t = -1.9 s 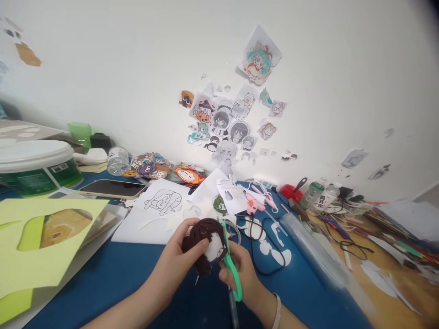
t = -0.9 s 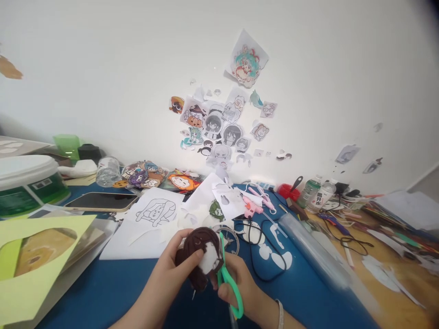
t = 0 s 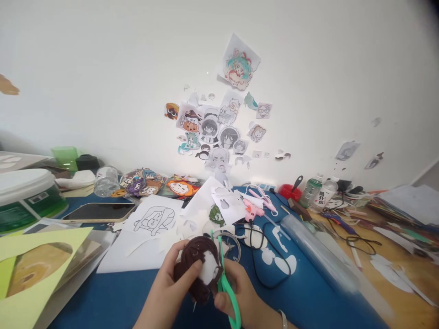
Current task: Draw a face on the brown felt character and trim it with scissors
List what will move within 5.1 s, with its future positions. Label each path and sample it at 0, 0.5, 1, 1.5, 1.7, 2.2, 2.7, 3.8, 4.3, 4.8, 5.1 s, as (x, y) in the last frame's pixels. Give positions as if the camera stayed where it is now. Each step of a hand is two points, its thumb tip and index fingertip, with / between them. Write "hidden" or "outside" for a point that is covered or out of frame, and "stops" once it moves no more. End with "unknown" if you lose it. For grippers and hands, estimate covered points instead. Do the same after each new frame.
brown felt character: (199, 265) (200, 266) (200, 265) (199, 265) (199, 266) (200, 266) (200, 267) (202, 272) (202, 272) (202, 269) (205, 275)
green-handled scissors: (225, 281) (225, 279) (223, 277) (224, 278) (223, 280) (224, 276) (226, 284) (226, 288) (227, 285) (233, 266) (238, 255)
left hand: (202, 253)/(192, 243) (203, 257)/(193, 245) (201, 254)/(191, 244) (200, 255)/(193, 245) (201, 255)/(195, 245) (202, 256)/(195, 245) (203, 255)/(197, 244) (203, 261)/(196, 250) (203, 260)/(196, 249) (204, 257)/(197, 246) (211, 268)/(206, 252)
right hand: (217, 303)/(202, 273) (220, 302)/(210, 259) (215, 302)/(206, 266) (216, 296)/(211, 262) (212, 297)/(204, 267) (211, 294)/(203, 283) (215, 304)/(205, 270) (213, 304)/(206, 295) (213, 298)/(210, 293) (220, 281)/(216, 266) (223, 266)/(226, 258)

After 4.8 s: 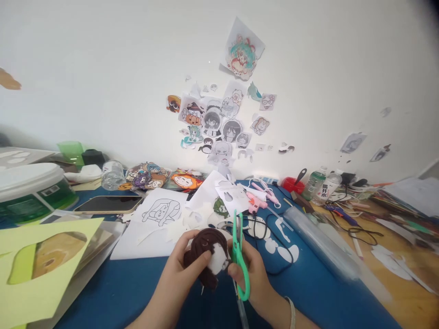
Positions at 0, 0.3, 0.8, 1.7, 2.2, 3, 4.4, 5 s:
brown felt character: (209, 256) (211, 261) (216, 246) (204, 262) (206, 267) (207, 277) (208, 267) (206, 257)
green-handled scissors: (239, 253) (243, 244) (244, 242) (233, 280) (235, 279) (233, 277) (234, 277) (236, 257)
left hand: (210, 245)/(203, 235) (218, 255)/(212, 241) (207, 237)/(210, 236) (208, 252)/(207, 248) (213, 252)/(211, 254) (217, 265)/(216, 266) (216, 251)/(214, 253) (212, 244)/(210, 244)
right hand: (227, 267)/(222, 253) (229, 253)/(232, 246) (231, 246)/(233, 241) (225, 306)/(223, 284) (234, 298)/(228, 293) (226, 296)/(221, 289) (224, 297)/(230, 289) (226, 279)/(220, 246)

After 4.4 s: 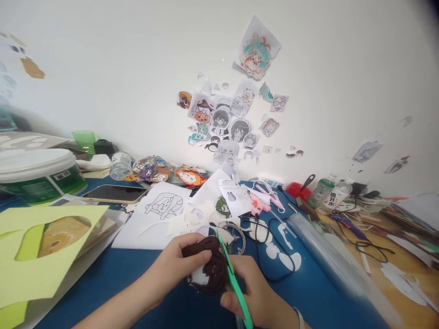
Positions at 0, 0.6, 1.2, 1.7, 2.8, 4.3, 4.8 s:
brown felt character: (206, 265) (205, 255) (202, 251) (207, 259) stops
green-handled scissors: (233, 279) (237, 258) (233, 262) (234, 272) (232, 270) (235, 276) (233, 272)
left hand: (216, 249)/(214, 251) (212, 242)/(210, 242) (208, 239)/(206, 240) (212, 246)/(211, 246) (214, 250)/(213, 252) (216, 249)/(215, 249) (214, 247)/(213, 246)
right hand: (222, 298)/(228, 290) (224, 279)/(220, 245) (222, 288)/(220, 267) (226, 291)/(223, 281) (218, 290)/(228, 284) (222, 297)/(218, 274) (219, 290)/(222, 280)

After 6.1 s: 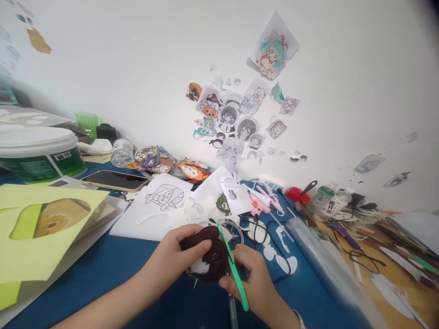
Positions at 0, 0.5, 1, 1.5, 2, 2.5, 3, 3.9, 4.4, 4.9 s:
brown felt character: (207, 254) (205, 237) (204, 226) (203, 227) (216, 237) (220, 288) (219, 262) (198, 244) stops
green-handled scissors: (233, 267) (242, 241) (247, 231) (238, 237) (249, 229) (240, 251) (248, 244) (225, 262) (228, 270) (226, 270)
left hand: (215, 240)/(212, 241) (200, 216)/(208, 216) (195, 215)/(204, 209) (192, 214)/(202, 207) (204, 244)/(210, 214) (214, 273)/(220, 235) (227, 259)/(227, 246) (208, 238)/(203, 231) (214, 237)/(207, 233) (211, 235)/(202, 237)
right hand: (218, 279)/(225, 276) (229, 246)/(236, 231) (252, 232)/(256, 222) (256, 244)/(252, 244) (243, 228)/(252, 232) (230, 265)/(229, 231) (236, 243)/(246, 220) (211, 276)/(208, 251) (215, 287)/(210, 272) (211, 281)/(208, 267)

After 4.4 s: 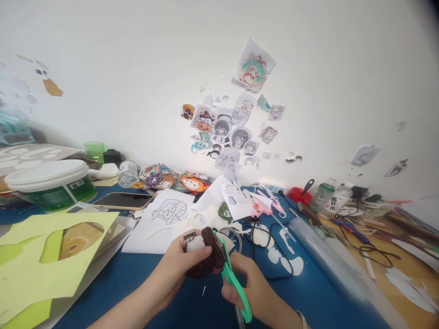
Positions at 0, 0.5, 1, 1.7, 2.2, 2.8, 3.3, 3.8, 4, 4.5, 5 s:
left hand: (214, 244)/(209, 241) (212, 242)/(205, 245) (211, 240)/(203, 243) (212, 242)/(204, 238) (207, 237)/(205, 234) (205, 238)/(200, 236) (206, 238)/(197, 241) (206, 241)/(199, 246) (207, 241)/(200, 245) (213, 244)/(208, 241) (215, 248)/(211, 245)
right hand: (218, 289)/(215, 278) (215, 285)/(213, 274) (218, 283)/(219, 279) (217, 287)/(218, 278) (212, 282)/(218, 281) (210, 282)/(217, 282) (211, 278)/(220, 283) (212, 280)/(220, 280) (211, 278)/(222, 283) (218, 287)/(220, 282) (223, 292)/(219, 287)

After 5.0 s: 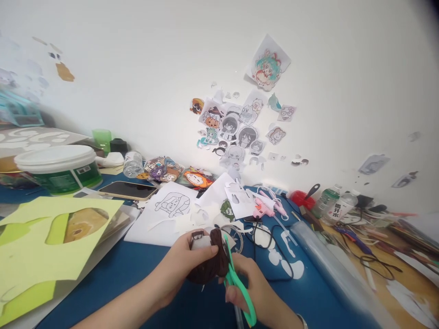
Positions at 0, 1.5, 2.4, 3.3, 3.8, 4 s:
brown felt character: (209, 256) (209, 259) (212, 265) (214, 268) (218, 261) (225, 260)
green-handled scissors: (234, 275) (234, 280) (235, 280) (237, 274) (248, 255) (254, 250)
left hand: (219, 244)/(214, 241) (224, 253)/(218, 248) (225, 255)/(224, 246) (225, 255)/(226, 250) (214, 234)/(227, 245) (219, 242)/(221, 250)
right hand: (227, 289)/(221, 283) (219, 290)/(227, 293) (220, 301)/(224, 291) (224, 304)/(221, 283) (231, 262)/(232, 261) (244, 257)/(243, 256)

